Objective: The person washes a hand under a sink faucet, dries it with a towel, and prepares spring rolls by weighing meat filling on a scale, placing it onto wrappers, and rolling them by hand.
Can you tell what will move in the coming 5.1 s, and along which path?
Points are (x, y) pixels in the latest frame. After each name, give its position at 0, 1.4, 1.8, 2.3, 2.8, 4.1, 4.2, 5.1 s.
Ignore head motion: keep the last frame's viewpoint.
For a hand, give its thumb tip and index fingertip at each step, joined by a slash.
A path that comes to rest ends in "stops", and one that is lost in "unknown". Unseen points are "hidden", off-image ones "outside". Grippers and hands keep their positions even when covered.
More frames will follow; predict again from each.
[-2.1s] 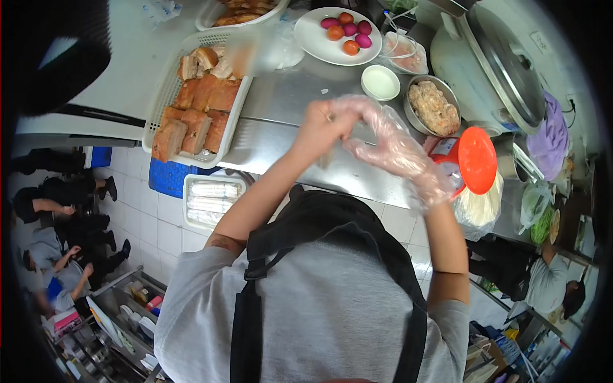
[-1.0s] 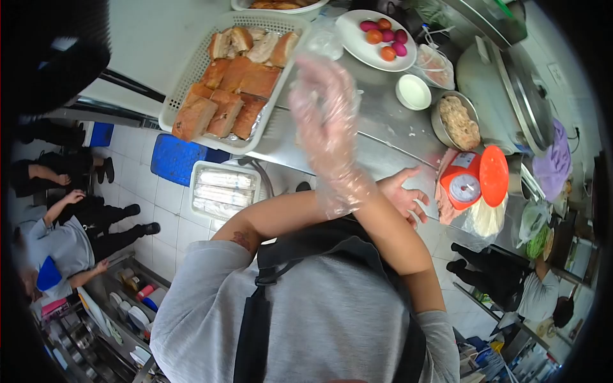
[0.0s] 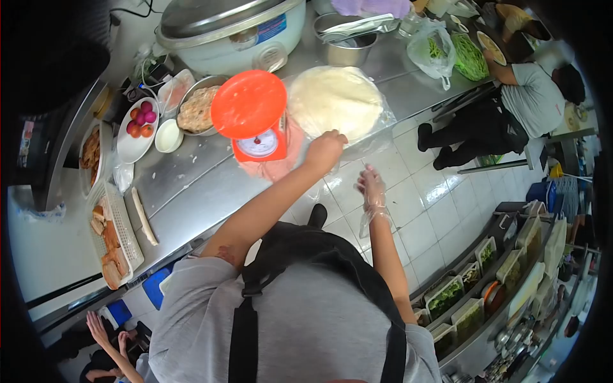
stack of round spring roll wrappers: (335, 102) (335, 102) (336, 99) (337, 95) (338, 97) (350, 129) (349, 128) (352, 133)
clear plastic wrapper bag: (362, 142) (364, 138) (363, 137) (359, 129) (355, 108) (338, 94) (337, 94) (328, 89)
left hand: (339, 150)/(341, 142) (351, 145)/(356, 114) (346, 131)/(357, 109) (342, 118)/(353, 105) (344, 124)/(356, 110) (334, 101)/(319, 89) (338, 105)/(322, 88) (344, 109)/(339, 95)
right hand: (366, 168)/(365, 166) (360, 145)/(364, 144) (361, 150)/(362, 148) (360, 143)/(364, 141) (364, 113)/(349, 110) (358, 148)/(371, 143) (358, 146)/(372, 142) (368, 148)/(368, 147)

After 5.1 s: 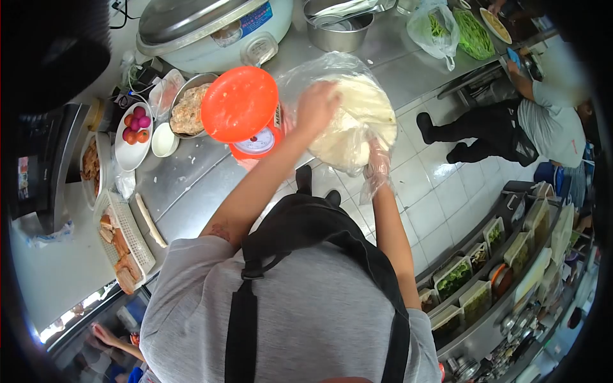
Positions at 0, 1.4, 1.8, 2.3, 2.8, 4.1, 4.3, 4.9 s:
stack of round spring roll wrappers: (352, 121) (347, 102) stops
clear plastic wrapper bag: (324, 77) (336, 157) (347, 158) stops
single thin round wrapper: hidden hidden hidden hidden hidden (367, 81) (370, 49) (221, 202)
left hand: (341, 99)/(336, 84) (298, 151)/(303, 139) outside outside unknown
right hand: (370, 137)/(370, 135) (382, 142)/(394, 143) (398, 154)/(412, 151) (403, 151)/(415, 144) (400, 141)/(410, 134) (353, 122)/(362, 108) (343, 115)/(360, 101) (218, 186)/(216, 166)

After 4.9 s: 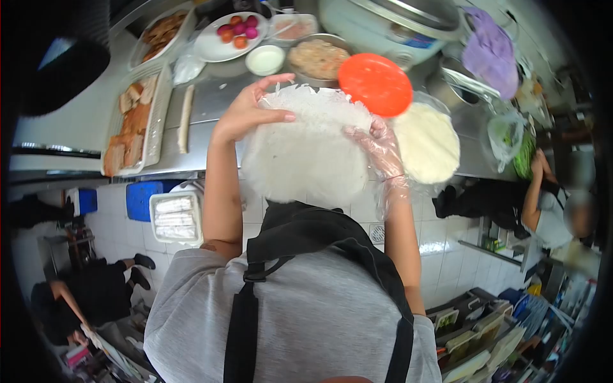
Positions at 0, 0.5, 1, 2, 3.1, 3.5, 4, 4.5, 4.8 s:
single thin round wrapper: (308, 146) (251, 116) (244, 124) (259, 127) stops
portion of meat filling: hidden hidden hidden hidden (302, 60) (315, 36) (368, 66) (373, 76) (375, 80)
left hand: (292, 109)/(294, 84) (217, 149)/(227, 142) (205, 156)/(207, 156) (35, 197)/(39, 174) (65, 182)/(69, 186) (83, 212)/(89, 213) (87, 183)/(87, 182) (95, 169)/(90, 167) (103, 183)/(97, 177)
right hand: (347, 129)/(350, 114) (291, 126)/(293, 122) (275, 121)/(285, 105) (294, 56)/(298, 35) (299, 60)/(300, 47) (303, 37)/(319, 34) (355, 68)/(362, 62) (365, 79)/(381, 65) (380, 69)/(389, 62)

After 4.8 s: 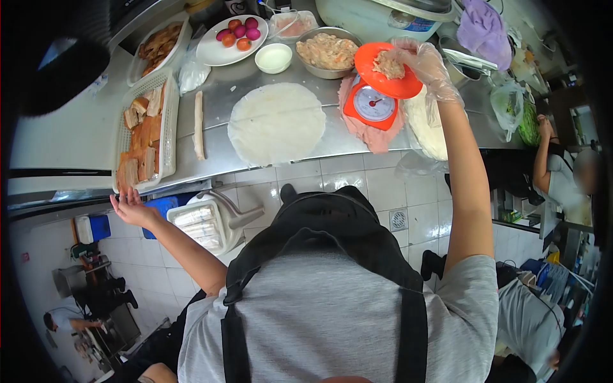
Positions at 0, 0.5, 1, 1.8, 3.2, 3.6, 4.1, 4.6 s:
portion of meat filling: (389, 64) (391, 63) (396, 67) (393, 72) (385, 65) (378, 65) (390, 66) (260, 123)
left hand: (120, 199)/(112, 195) (139, 214)/(131, 208) (142, 209)/(133, 203) (147, 212)/(141, 205) (137, 176)/(132, 169) (181, 138)/(181, 129) (186, 155)/(187, 146) (236, 133)/(238, 123)
right hand: (393, 53)/(398, 46) (393, 73)/(396, 56) (408, 65)/(405, 62) (407, 54)/(404, 50) (376, 64)/(385, 48) (368, 70)/(375, 56) (386, 44)/(381, 45) (256, 130)/(249, 115)

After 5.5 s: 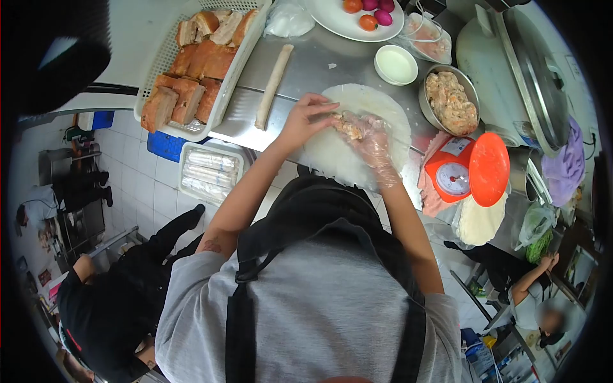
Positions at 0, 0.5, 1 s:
right hand: (344, 134)/(350, 117) (336, 117)/(345, 107) (345, 131)/(353, 113)

